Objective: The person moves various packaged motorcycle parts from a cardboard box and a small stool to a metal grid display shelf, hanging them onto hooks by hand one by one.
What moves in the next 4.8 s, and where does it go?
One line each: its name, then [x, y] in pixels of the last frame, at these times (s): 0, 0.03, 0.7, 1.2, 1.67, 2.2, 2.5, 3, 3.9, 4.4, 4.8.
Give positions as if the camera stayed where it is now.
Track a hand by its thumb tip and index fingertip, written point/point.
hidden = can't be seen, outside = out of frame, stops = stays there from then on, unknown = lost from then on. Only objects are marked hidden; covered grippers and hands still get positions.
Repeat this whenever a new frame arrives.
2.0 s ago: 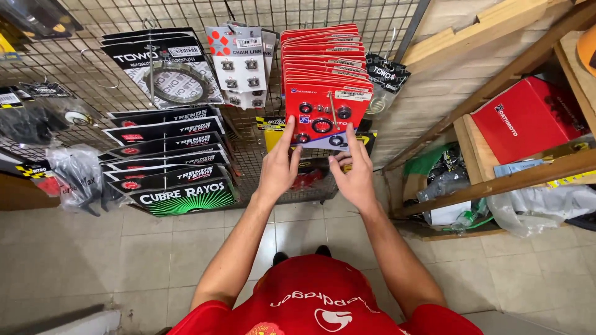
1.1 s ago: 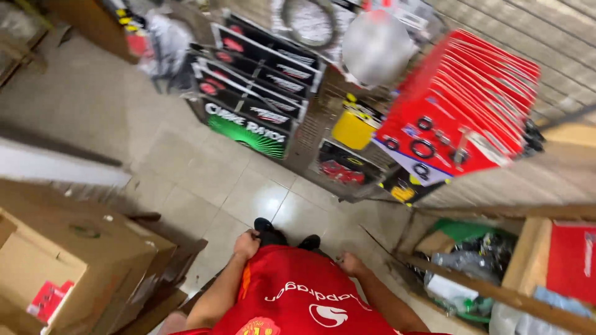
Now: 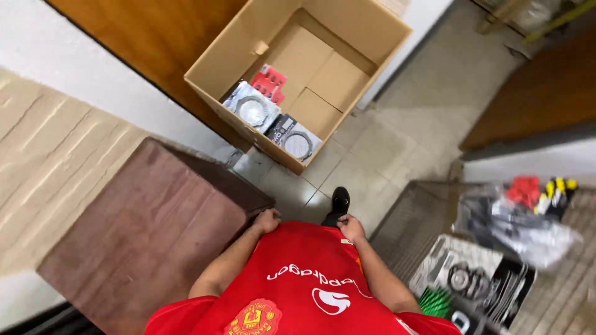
red Catimoto chain link card: [269, 85] [269, 85] [269, 85] [269, 85] [269, 85] [269, 88] [278, 80] [275, 35] [221, 259] outside outside
left hand: [280, 219]/[281, 215] [281, 218]/[282, 214] [299, 188]/[299, 185] [268, 161]/[270, 159] [239, 116]/[228, 119] [241, 114]/[231, 116] [241, 105]/[227, 104] [278, 51]/[265, 48] [240, 276]/[231, 278] outside outside
right hand: [338, 222]/[338, 219] [340, 220]/[340, 217] [362, 176]/[362, 178] [339, 129]/[331, 137] [285, 81]/[280, 76] [276, 86]/[282, 80] [286, 76]/[283, 76] [291, 32]/[286, 33] [228, 237]/[225, 240] outside outside

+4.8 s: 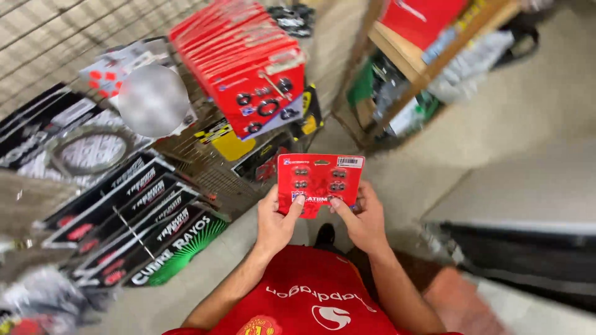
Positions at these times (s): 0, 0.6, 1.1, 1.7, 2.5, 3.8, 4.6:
red Catimoto chain link card: [319, 183] [299, 142] [295, 125] [264, 98] [271, 68] hidden hidden
left hand: [302, 196]/[300, 191] [286, 173]/[243, 138] [284, 149]/[232, 109] [259, 130]/[234, 110] [262, 267]/[256, 265] outside outside
right hand: [335, 201]/[343, 185] [323, 153]/[337, 98] [321, 130]/[324, 79] [293, 111]/[286, 70] [251, 253]/[241, 254] outside outside

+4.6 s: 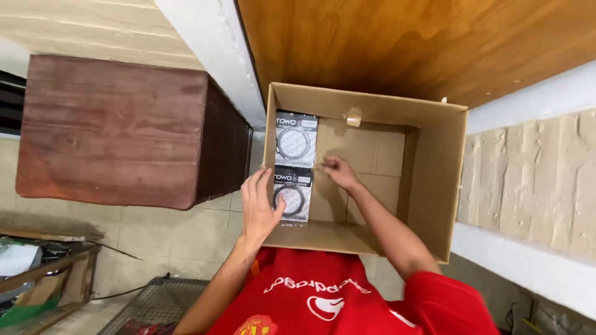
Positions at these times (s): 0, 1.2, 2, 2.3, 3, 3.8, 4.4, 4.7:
TOWO clutch plate pack: [294, 140] [293, 143] [371, 166] [323, 199] [140, 227] [116, 147] [98, 135] [66, 130]
stack of TOWO clutch plate packs: hidden hidden [342, 159] [295, 181] [145, 212] [141, 143] [131, 140] [109, 130]
left hand: [277, 195]/[270, 171] [275, 194]/[264, 171] [288, 199]/[276, 174] [271, 231]/[254, 183] [82, 258]/[69, 219] [87, 152]/[79, 138] [71, 143]/[42, 108] [31, 137]/[37, 120]
right hand: [318, 170]/[320, 161] [297, 145]/[301, 139] [374, 170]/[370, 168] [337, 200]/[331, 187] [138, 228]/[164, 200] [100, 148]/[128, 121] [97, 139]/[126, 103] [51, 134]/[61, 118]

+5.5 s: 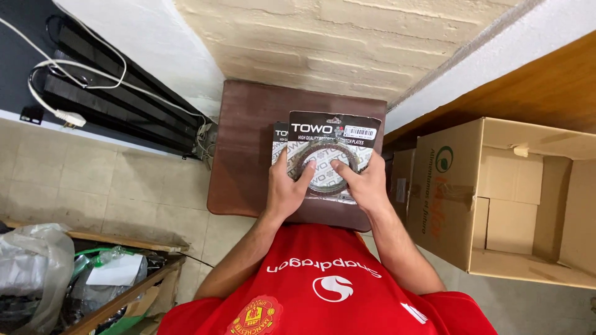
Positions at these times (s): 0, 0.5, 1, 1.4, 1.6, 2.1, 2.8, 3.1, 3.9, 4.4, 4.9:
TOWO clutch plate pack: [330, 158] [328, 162] [328, 184] [361, 227] [388, 269] outside outside outside outside outside outside
left hand: [317, 162]/[304, 146] [306, 162]/[297, 152] [315, 185]/[303, 169] [369, 241]/[374, 221] [429, 307]/[425, 290] outside outside outside outside outside outside
right hand: [330, 160]/[341, 149] [326, 158]/[339, 157] [328, 189]/[341, 188] [382, 250]/[393, 252] [434, 314]/[439, 318] outside outside outside outside outside outside

